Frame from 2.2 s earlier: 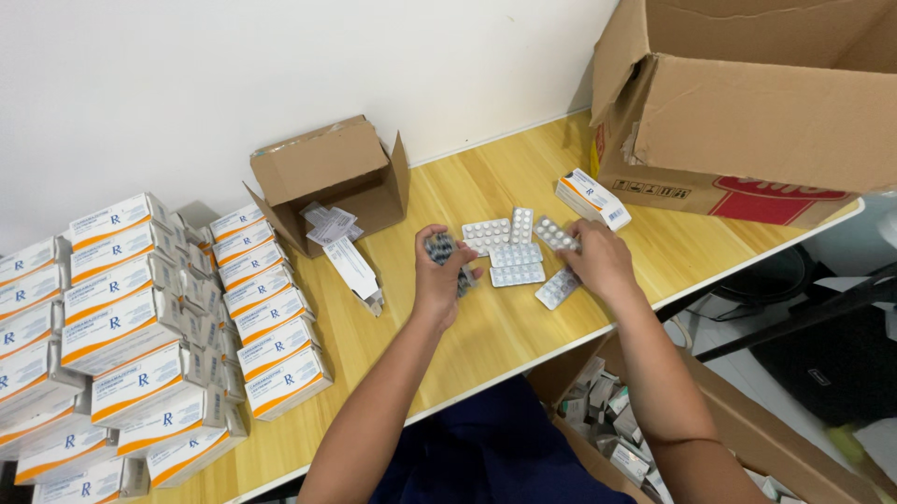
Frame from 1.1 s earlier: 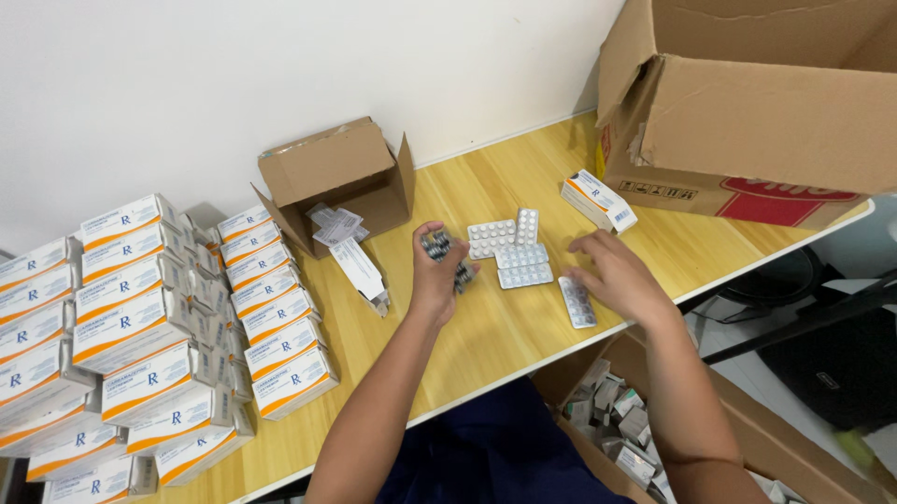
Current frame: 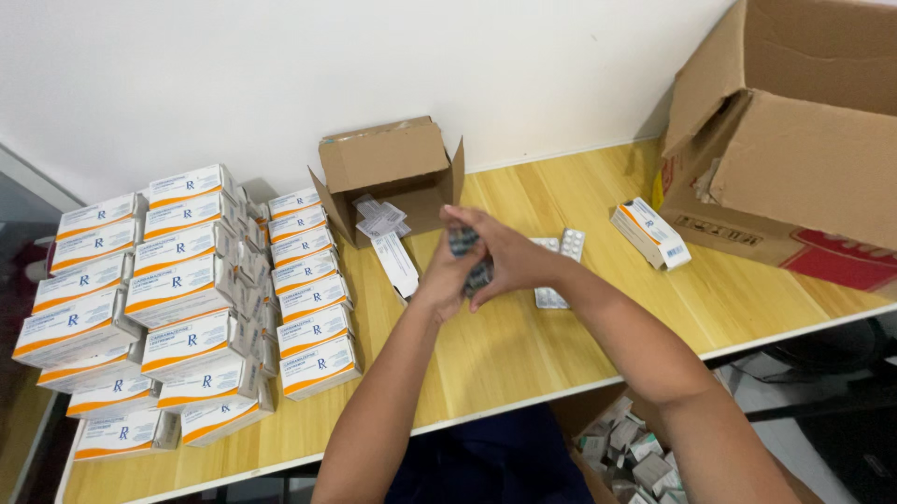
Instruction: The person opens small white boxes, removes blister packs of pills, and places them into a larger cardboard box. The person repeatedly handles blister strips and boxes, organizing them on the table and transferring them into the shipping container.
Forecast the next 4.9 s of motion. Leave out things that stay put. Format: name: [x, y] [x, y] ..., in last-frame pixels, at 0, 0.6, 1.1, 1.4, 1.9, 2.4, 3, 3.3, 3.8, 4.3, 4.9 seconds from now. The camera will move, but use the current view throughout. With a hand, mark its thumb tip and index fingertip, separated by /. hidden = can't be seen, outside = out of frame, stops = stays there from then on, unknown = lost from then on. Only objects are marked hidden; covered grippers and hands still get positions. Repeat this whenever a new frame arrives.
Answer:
stack of silver blister packs: [469, 258] [492, 254] [485, 261] [481, 258] [468, 252] [470, 246] stops
left hand: [479, 237]/[468, 216] [481, 234]/[490, 230] [498, 248]/[492, 239] [491, 241]/[489, 239] [478, 234]/[474, 230] [476, 233]/[470, 227] stops
right hand: [472, 308]/[448, 207] [487, 292]/[474, 204] [499, 303]/[477, 192] [489, 300]/[462, 226] [485, 249]/[479, 219] [492, 238]/[492, 234] [485, 254]/[486, 240] [486, 250]/[488, 238] [482, 262]/[487, 237] [479, 267]/[486, 234] [470, 275]/[480, 232]

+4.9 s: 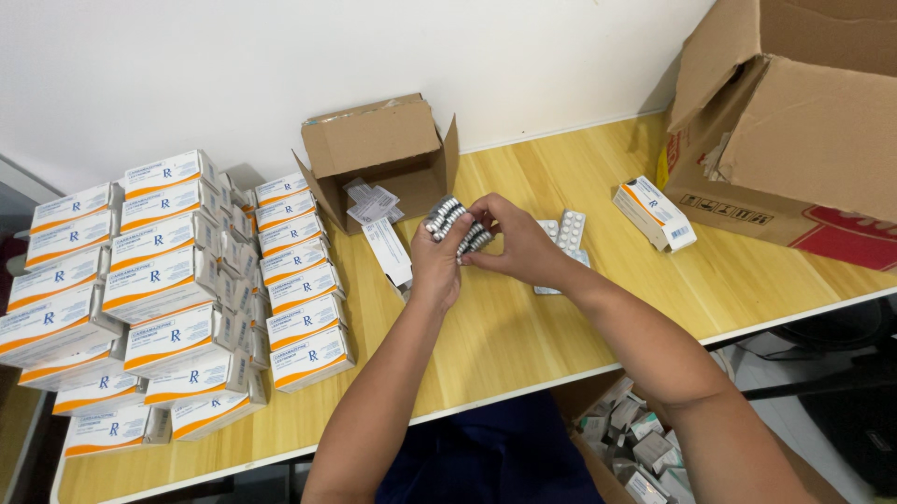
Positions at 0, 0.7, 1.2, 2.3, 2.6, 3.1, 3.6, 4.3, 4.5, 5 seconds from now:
stack of silver blister packs: [457, 230] [457, 224] [457, 224] [456, 226] [454, 227] [478, 250] [475, 252] [482, 199] [499, 182] [472, 210]
small white and orange medicine box: [388, 252] [388, 252] [388, 252] [388, 252] [388, 252] [388, 252] [388, 252] [388, 252] [397, 256] [419, 231]
left hand: [465, 216]/[456, 210] [461, 216]/[456, 206] [464, 218]/[458, 205] [464, 217]/[456, 208] [462, 215]/[455, 209] [491, 233]/[491, 229] [488, 232]/[490, 229] [458, 218]/[444, 194] [382, 266]/[409, 220] [415, 239]/[425, 206]
right hand: [463, 262]/[472, 216] [482, 223]/[473, 212] [479, 230]/[473, 212] [471, 248]/[471, 213] [465, 257]/[468, 215] [477, 295]/[458, 207] [471, 294]/[456, 202] [481, 223]/[498, 199] [505, 189]/[509, 184] [494, 216]/[471, 210]

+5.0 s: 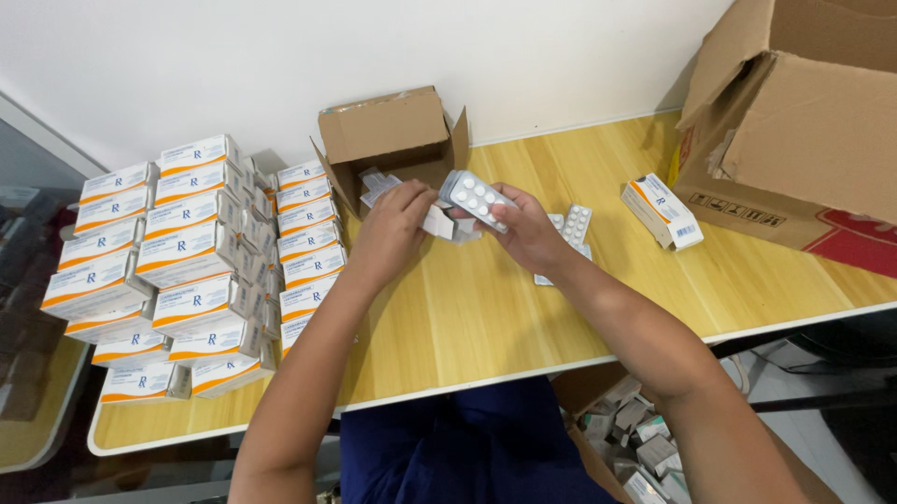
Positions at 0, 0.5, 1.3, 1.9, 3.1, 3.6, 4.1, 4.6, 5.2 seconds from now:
stack of silver blister packs: [478, 200] [472, 223] [471, 225] [478, 223] hidden [463, 236] [448, 231] [456, 232] [458, 235]
small white and orange medicine box: [421, 214] [422, 204] [417, 206] [435, 216] [451, 247] [457, 239] [440, 232] [447, 232] [449, 234]
left hand: [422, 227]/[433, 195] [415, 222]/[429, 206] [413, 234]/[441, 224] [439, 244]/[463, 217] [479, 262]/[449, 229] [489, 272]/[477, 224] [473, 247]/[435, 198] [467, 244]/[446, 205] [469, 248]/[449, 208]
right hand: [499, 207]/[478, 200] [490, 230]/[473, 213] [476, 233]/[471, 216] [465, 238]/[482, 212] [458, 249]/[460, 203] [491, 208]/[496, 196] [473, 230]/[464, 202] stops

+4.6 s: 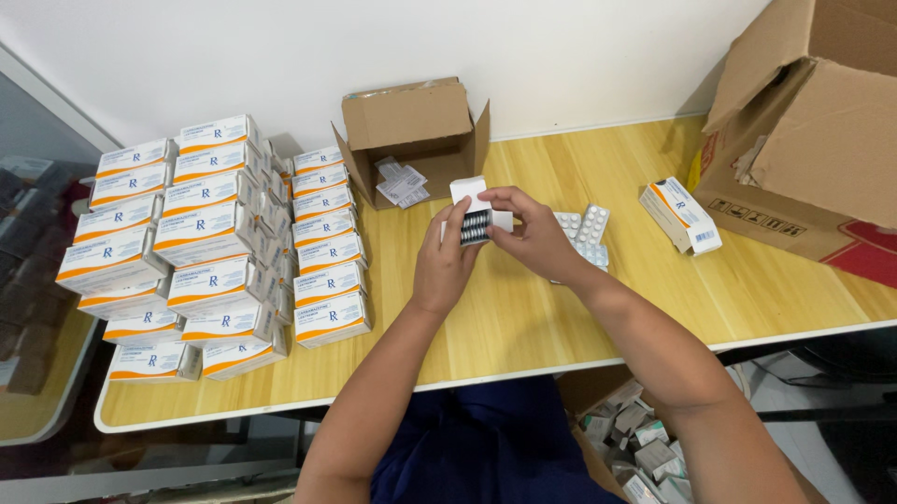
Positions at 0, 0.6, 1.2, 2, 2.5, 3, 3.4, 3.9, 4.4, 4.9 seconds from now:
left hand: [485, 239]/[468, 198] [487, 243]/[470, 202] [484, 245]/[471, 203] [485, 248]/[475, 206] [485, 249]/[473, 207] [485, 251]/[474, 206] [477, 238]/[447, 214] [473, 235]/[456, 202] [482, 242]/[465, 208] [478, 243]/[461, 208]
right hand: [491, 230]/[483, 200] [491, 228]/[486, 201] [492, 228]/[487, 204] [487, 232]/[488, 207] [484, 235]/[487, 209] [480, 239]/[489, 207] [481, 233]/[489, 198] [482, 234]/[475, 210] [495, 209]/[491, 197] [492, 220]/[486, 217]

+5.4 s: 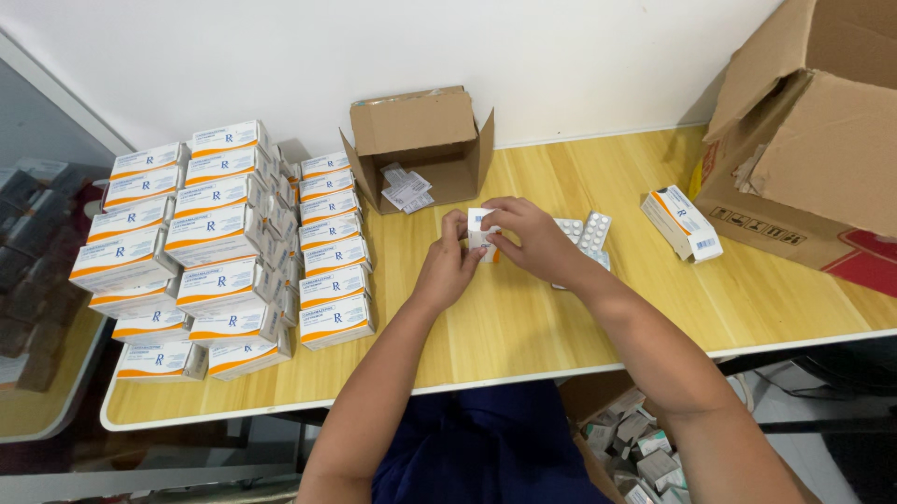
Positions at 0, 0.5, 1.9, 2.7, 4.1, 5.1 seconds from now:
small white and orange medicine box: [482, 234] [477, 310] [320, 339] stops
small white and orange medicine box: [681, 224] [681, 224] [676, 216] [554, 292] [475, 234] [475, 234]
large cardboard box with red print: [816, 146] [816, 146] [816, 146] [816, 146] outside outside
loose handful of blister packs: hidden hidden hidden hidden [814, 237] [712, 216]
left hand: [482, 246]/[465, 216] [472, 344]/[473, 283] [587, 287]/[585, 241] [555, 315]/[563, 270] [663, 316]/[678, 294] [644, 307]/[653, 293]
right hand: [489, 238]/[487, 228] [493, 236]/[491, 235] [673, 251]/[700, 213] [571, 270]/[582, 279] [807, 252]/[893, 227] [656, 263]/[687, 179]

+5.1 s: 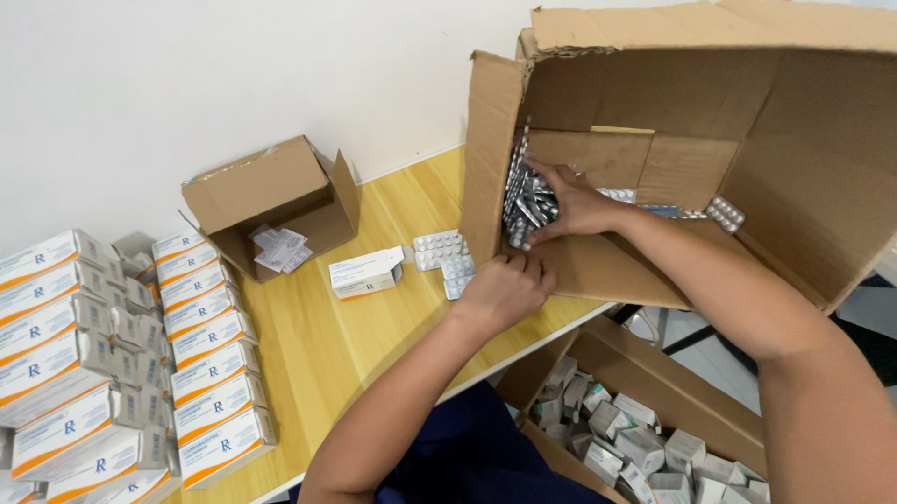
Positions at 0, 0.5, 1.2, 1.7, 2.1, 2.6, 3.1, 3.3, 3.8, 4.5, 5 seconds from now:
large cardboard box with red print: [680, 161] [665, 155] [661, 147] [663, 107] [681, 106] [681, 106] [692, 96] [697, 131] [691, 180] [675, 176] [672, 176]
loose handful of blister packs: [533, 200] [518, 197] [529, 189] [608, 43] [548, 176] [444, 256] [468, 219] stops
heap of silver blister packs: [638, 206] [638, 206] [638, 206] [638, 206] [638, 206] [638, 206] [638, 206] [638, 206] [610, 211] [575, 194] [567, 187]
left hand: [532, 287]/[534, 272] [517, 286]/[523, 268] [518, 273]/[519, 266] [516, 180]/[523, 177] [465, 139]/[463, 106] [430, 181]/[425, 174] [597, 95]/[591, 57] [596, 146]/[580, 148] [556, 259]/[561, 174] [545, 188]/[520, 162] [532, 185]/[530, 177]
right hand: [531, 244]/[530, 163] [507, 233]/[506, 171] [526, 181]/[526, 157] [590, 43]/[589, 15] [532, 185]/[527, 153] [476, 272]/[441, 229] [640, 68]/[663, 92] [612, 229]/[621, 236] [632, 251]/[627, 197] [561, 236]/[565, 178] [572, 211]/[562, 192]

